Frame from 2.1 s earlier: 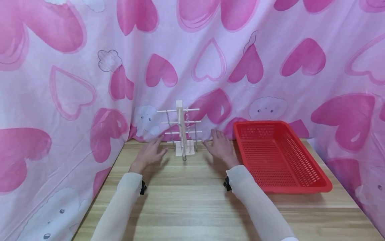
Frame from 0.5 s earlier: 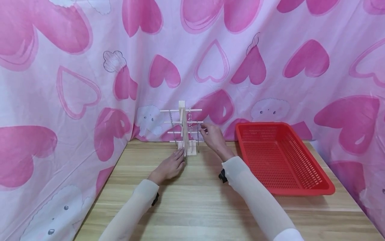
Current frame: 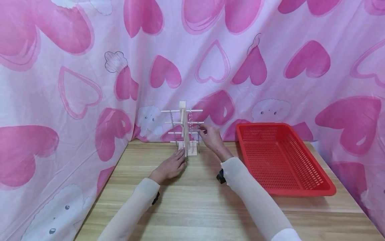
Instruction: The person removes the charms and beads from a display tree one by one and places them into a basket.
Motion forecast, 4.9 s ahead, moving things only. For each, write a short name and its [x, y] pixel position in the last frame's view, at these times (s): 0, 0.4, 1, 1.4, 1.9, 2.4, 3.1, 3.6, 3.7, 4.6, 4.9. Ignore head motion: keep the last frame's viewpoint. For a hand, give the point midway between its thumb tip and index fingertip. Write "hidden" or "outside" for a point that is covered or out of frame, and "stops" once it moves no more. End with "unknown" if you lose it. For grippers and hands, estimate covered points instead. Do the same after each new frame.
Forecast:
silver chain necklace with bar pendant: [199, 139] [198, 139] [198, 138] [199, 138] [200, 138] [203, 137] [209, 135] [214, 132] [216, 131] [229, 126] [235, 124]
right hand: [198, 128] [198, 128] [198, 128] [198, 127] [200, 124] [203, 122] [210, 120] [216, 116] [217, 115] [231, 109] [237, 106]

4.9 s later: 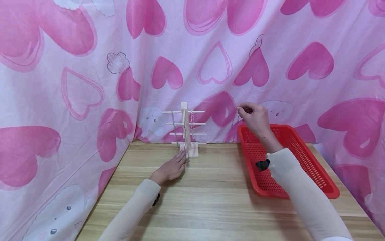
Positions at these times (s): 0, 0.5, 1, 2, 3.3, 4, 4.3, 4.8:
silver chain necklace with bar pendant: [236, 125] [243, 123] [253, 121] [274, 124] [279, 138] [276, 146] [275, 149] [274, 151]
right hand: [239, 107] [248, 104] [259, 102] [283, 105] [290, 124] [286, 137] [284, 144] [283, 147]

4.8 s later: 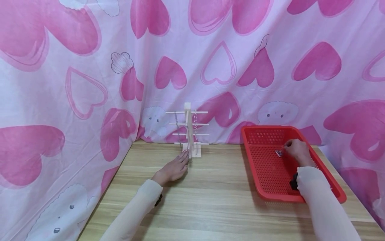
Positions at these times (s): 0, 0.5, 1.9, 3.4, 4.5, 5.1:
right hand: [287, 149] [285, 146] [223, 120] [194, 119] [199, 116] [204, 114]

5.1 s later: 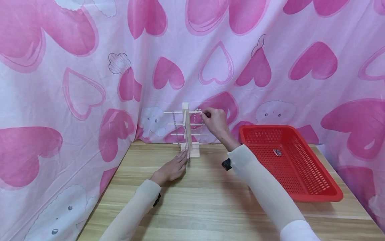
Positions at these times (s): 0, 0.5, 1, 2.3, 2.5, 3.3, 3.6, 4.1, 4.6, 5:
pearl bead necklace: [197, 124] [201, 123] [206, 123] [220, 119] [224, 117] [241, 113] [248, 112] [259, 111] [265, 118] [263, 131]
right hand: [202, 114] [207, 114] [212, 113] [227, 111] [230, 109] [250, 100] [259, 97] [272, 96] [277, 104] [274, 119]

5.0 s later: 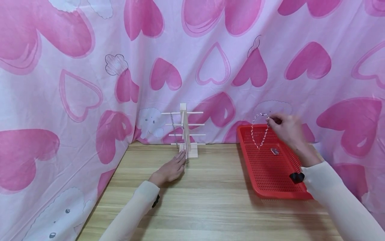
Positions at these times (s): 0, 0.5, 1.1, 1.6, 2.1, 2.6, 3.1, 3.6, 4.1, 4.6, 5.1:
pearl bead necklace: [260, 131] [256, 141] [258, 146] [262, 147] [263, 149] [264, 152] stops
right hand: [270, 119] [263, 131] [266, 136] [274, 137] [278, 141] [279, 143] [279, 144] [273, 137] [256, 128] [241, 127] [222, 128]

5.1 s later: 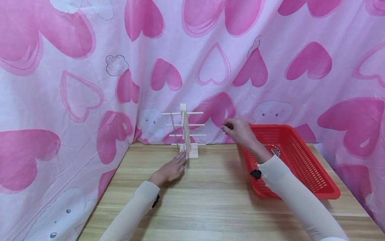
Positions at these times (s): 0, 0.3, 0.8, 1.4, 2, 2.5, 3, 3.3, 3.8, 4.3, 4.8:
thin necklace with ring charm: [186, 145] [186, 145] [186, 145] [186, 145] [187, 145] [187, 146] [188, 146] [191, 144] [199, 138] [211, 132] [224, 125]
right hand: [222, 128] [209, 128] [190, 130] [183, 129] [184, 127] [184, 127] [185, 125] [189, 124] [198, 116] [212, 110] [227, 101]

